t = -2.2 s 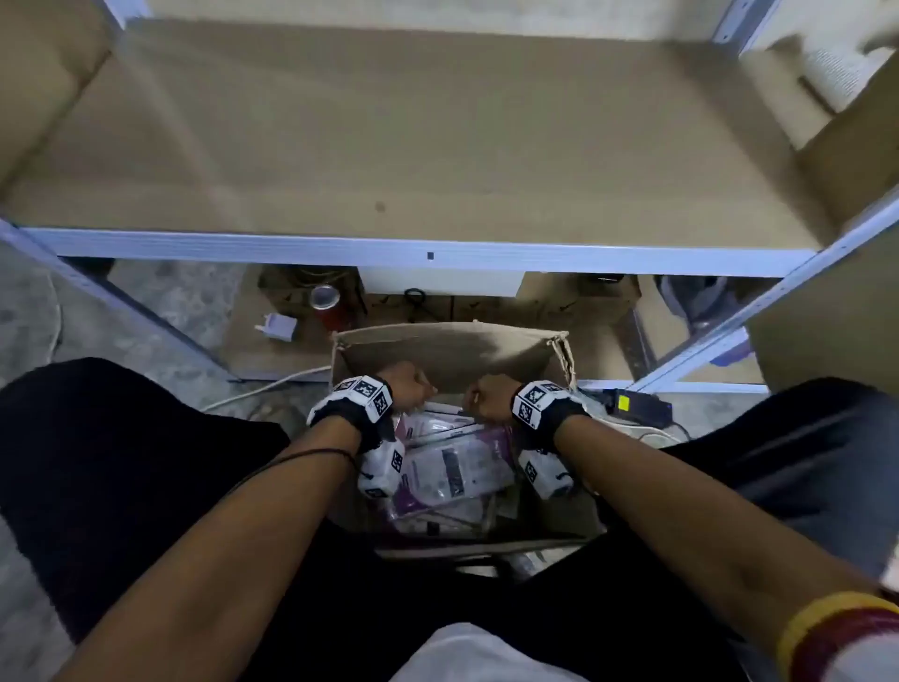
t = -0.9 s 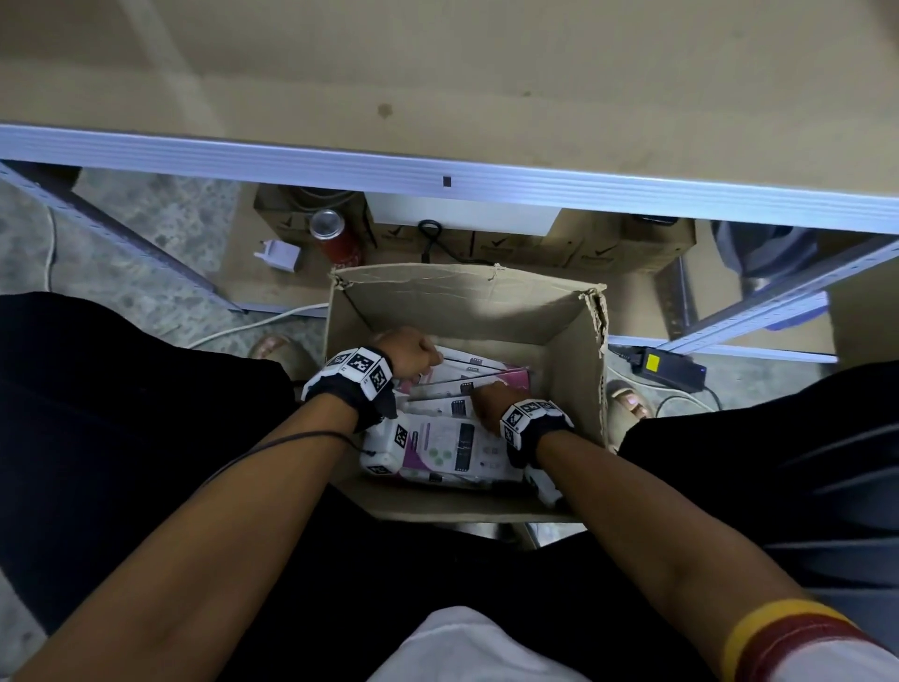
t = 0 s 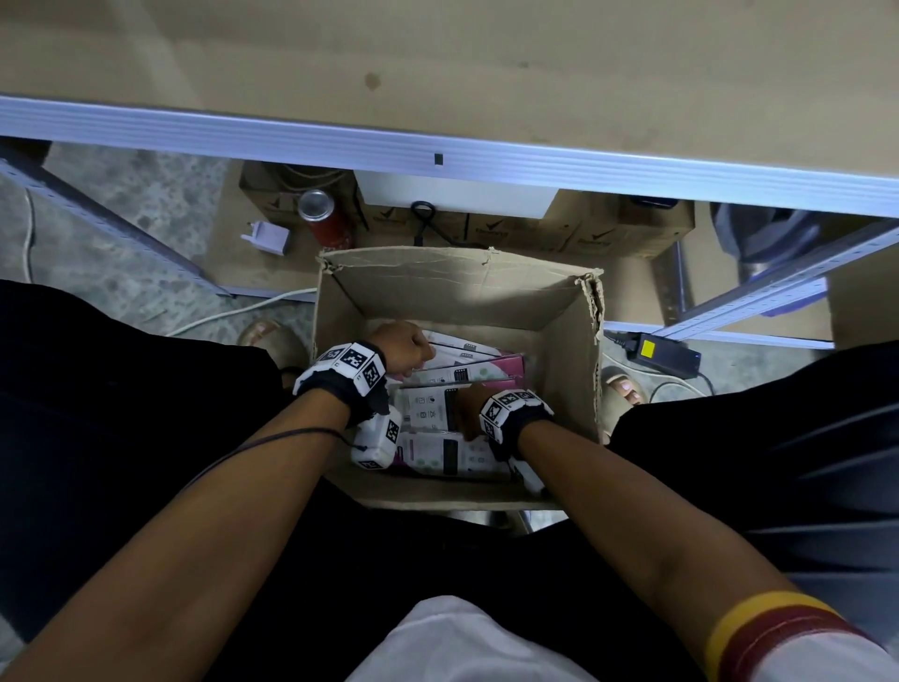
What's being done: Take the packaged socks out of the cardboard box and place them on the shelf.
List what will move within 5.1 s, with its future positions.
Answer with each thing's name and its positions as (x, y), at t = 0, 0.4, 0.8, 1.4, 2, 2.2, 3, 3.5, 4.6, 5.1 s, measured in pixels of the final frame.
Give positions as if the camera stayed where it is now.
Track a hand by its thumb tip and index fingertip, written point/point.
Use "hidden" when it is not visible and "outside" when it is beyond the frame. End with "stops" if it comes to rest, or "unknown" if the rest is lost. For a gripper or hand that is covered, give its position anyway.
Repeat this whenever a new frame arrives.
pink and white sock packs: (433, 408) (433, 408) (456, 407) (454, 402) (450, 401) (451, 396) (445, 375) (387, 197) outside outside
purple and white sock packs: (448, 454) (466, 457) (474, 456) (472, 455) (471, 453) (472, 447) (490, 430) (565, 344) outside outside
left hand: (433, 349)/(429, 359) (440, 374)/(436, 373) (430, 386)/(435, 375) (431, 380)/(437, 377) (437, 382)/(444, 368) (440, 376)/(450, 371) (449, 285)/(450, 278) (354, 68)/(355, 71) outside outside
right hand: (474, 440)/(461, 408) (495, 440)/(489, 408) (498, 443)/(490, 412) (495, 443)/(489, 413) (494, 436)/(487, 413) (494, 420)/(490, 410) (525, 353)/(515, 350) (627, 203)/(615, 198) outside outside

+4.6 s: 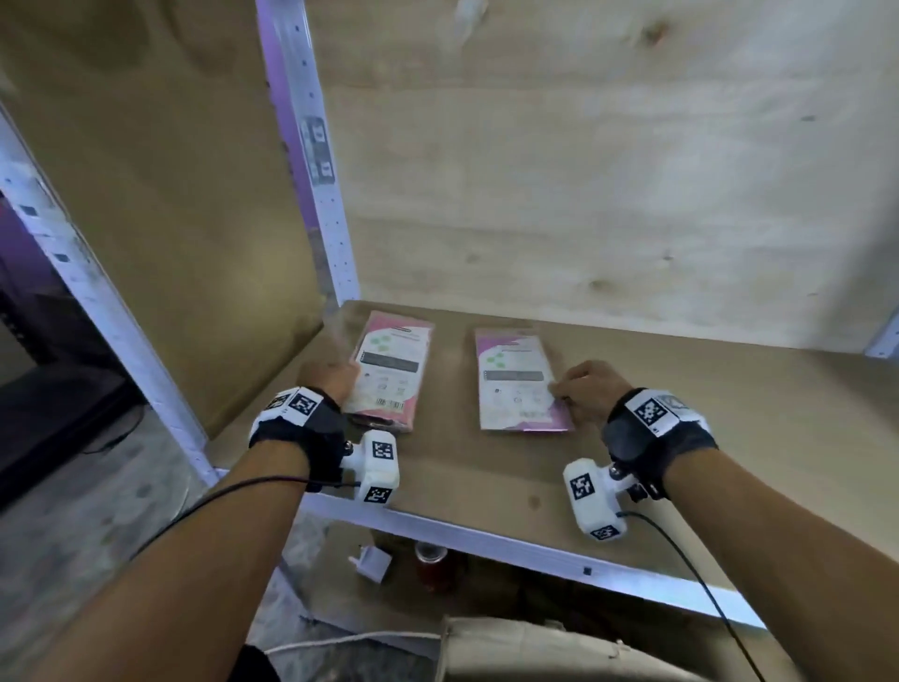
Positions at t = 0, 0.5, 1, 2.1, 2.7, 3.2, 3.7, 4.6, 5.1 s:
pink and white sock packs: (391, 368) (365, 345) (367, 341) (359, 381) stops
purple and white sock packs: (515, 380) (426, 353) (425, 383) stops
left hand: (355, 366)/(344, 377) (331, 346)/(329, 352) (358, 342)/(355, 351) outside outside outside outside outside outside
right hand: (549, 391)/(558, 393) (454, 367)/(459, 363) (477, 389)/(469, 383) outside outside outside outside outside outside

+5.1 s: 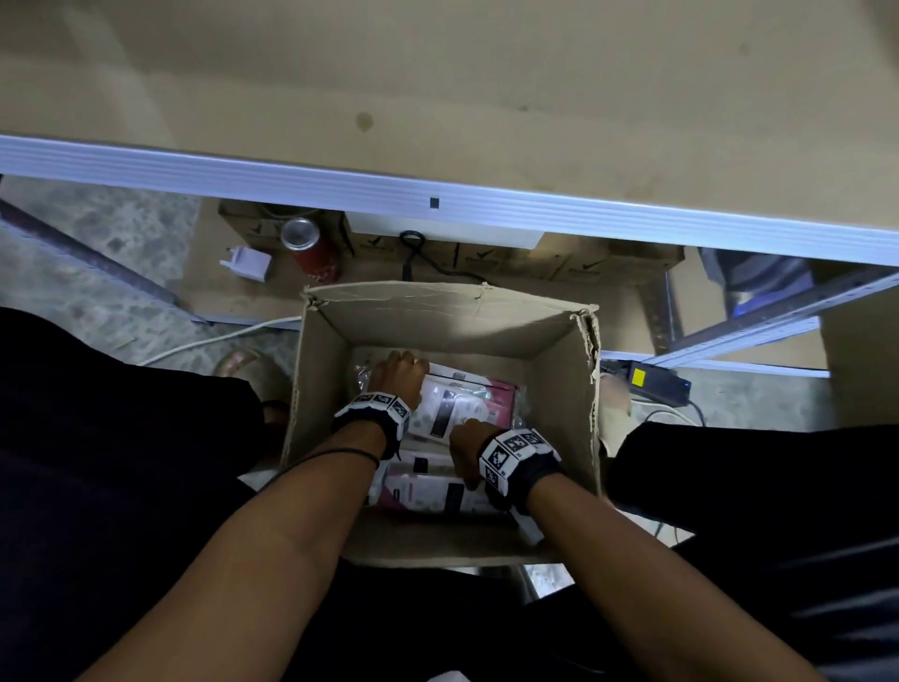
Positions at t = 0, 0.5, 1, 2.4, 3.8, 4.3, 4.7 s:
pink and white sock packs: (452, 408) (450, 419) (443, 415) (445, 313) outside outside outside
pink and white sock packs: (442, 494) (439, 496) (438, 493) (465, 435) outside outside outside
left hand: (414, 392)/(419, 367) (412, 409)/(409, 384) (403, 400)/(402, 390) (394, 262)/(402, 240) outside outside outside
right hand: (470, 471)/(465, 454) (464, 480)/(453, 449) (465, 479)/(459, 454) (511, 364)/(503, 348) outside outside outside

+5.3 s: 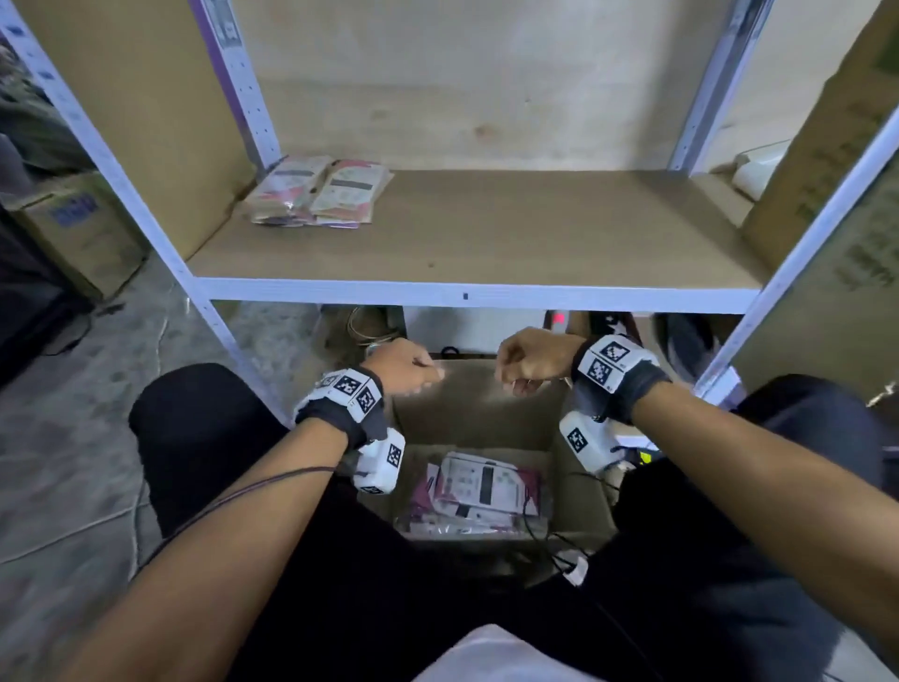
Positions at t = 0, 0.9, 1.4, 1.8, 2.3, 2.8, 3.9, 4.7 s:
pink and white sock packs: hidden hidden hidden hidden hidden hidden (469, 509) (467, 491)
pink and white sock packs: hidden (466, 536) (463, 542) (464, 542) (472, 538) (484, 538) hidden (478, 536)
left hand: (442, 373)/(433, 382) (441, 460)/(431, 468) (442, 455)/(438, 462) (442, 455)/(435, 466) (446, 460)/(435, 471) (456, 453)/(459, 447) (466, 505)/(470, 499) (451, 472)/(455, 466)
right hand: (505, 375)/(502, 380) (475, 499)/(481, 500) (465, 523)/(448, 506) (469, 528)/(464, 512) (485, 511)/(481, 511) (501, 529)/(497, 516) (494, 516)/(497, 517) (500, 532)/(494, 511)

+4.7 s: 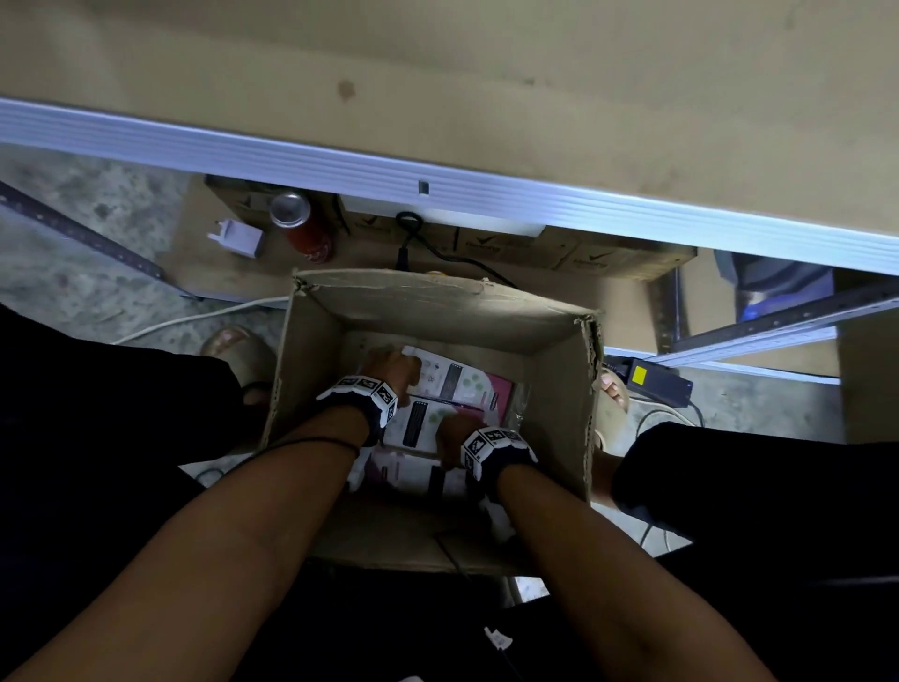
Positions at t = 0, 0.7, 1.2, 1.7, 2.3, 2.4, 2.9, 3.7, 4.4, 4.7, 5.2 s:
pink and white sock packs: (417, 423) (400, 371) (335, 236) outside outside outside outside outside outside outside hidden
pink and white sock packs: (426, 477) (429, 432) (439, 397) (476, 28) outside outside outside outside outside outside hidden
left hand: (401, 391)/(408, 380) (400, 372)/(398, 357) (314, 213)/(303, 198) outside outside outside outside outside (409, 381)/(398, 383) (397, 384)/(390, 389) (386, 385)/(381, 385)
right hand: (453, 468)/(450, 432) (456, 390)/(450, 384) (489, 309)/(485, 258) outside outside outside outside outside (466, 376)/(458, 394) (453, 382)/(451, 392) (454, 358)/(463, 368)

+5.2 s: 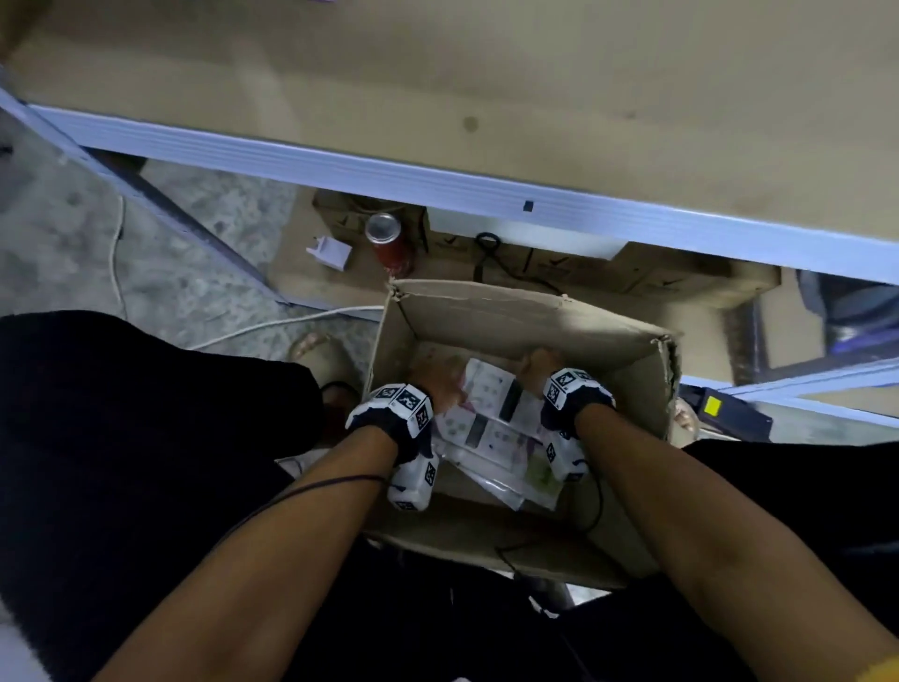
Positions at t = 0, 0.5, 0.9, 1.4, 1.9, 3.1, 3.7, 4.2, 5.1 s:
pink and white sock packs: (503, 397) (496, 395) (484, 425) (474, 426) (485, 434) (510, 390) (515, 399) (511, 401) (525, 372)
green and white sock packs: (508, 475) (508, 475) (508, 475) (508, 475) (508, 475) (511, 461) (495, 468) (485, 480) (498, 465)
left hand: (458, 392)/(453, 392) (465, 397)/(453, 392) (465, 399)/(454, 396) (452, 401)/(444, 399) (458, 406)/(447, 406) (492, 428)/(501, 411) (470, 423)/(479, 421) (453, 445)/(469, 418) (467, 403)/(469, 388)
right hand: (522, 373)/(529, 383) (526, 385)/(526, 376) (499, 405)/(498, 395) (497, 417)/(495, 398) (494, 425)/(505, 404) (547, 395)/(537, 392) (550, 407)/(541, 402) (546, 412)/(537, 405) (581, 374)/(566, 356)

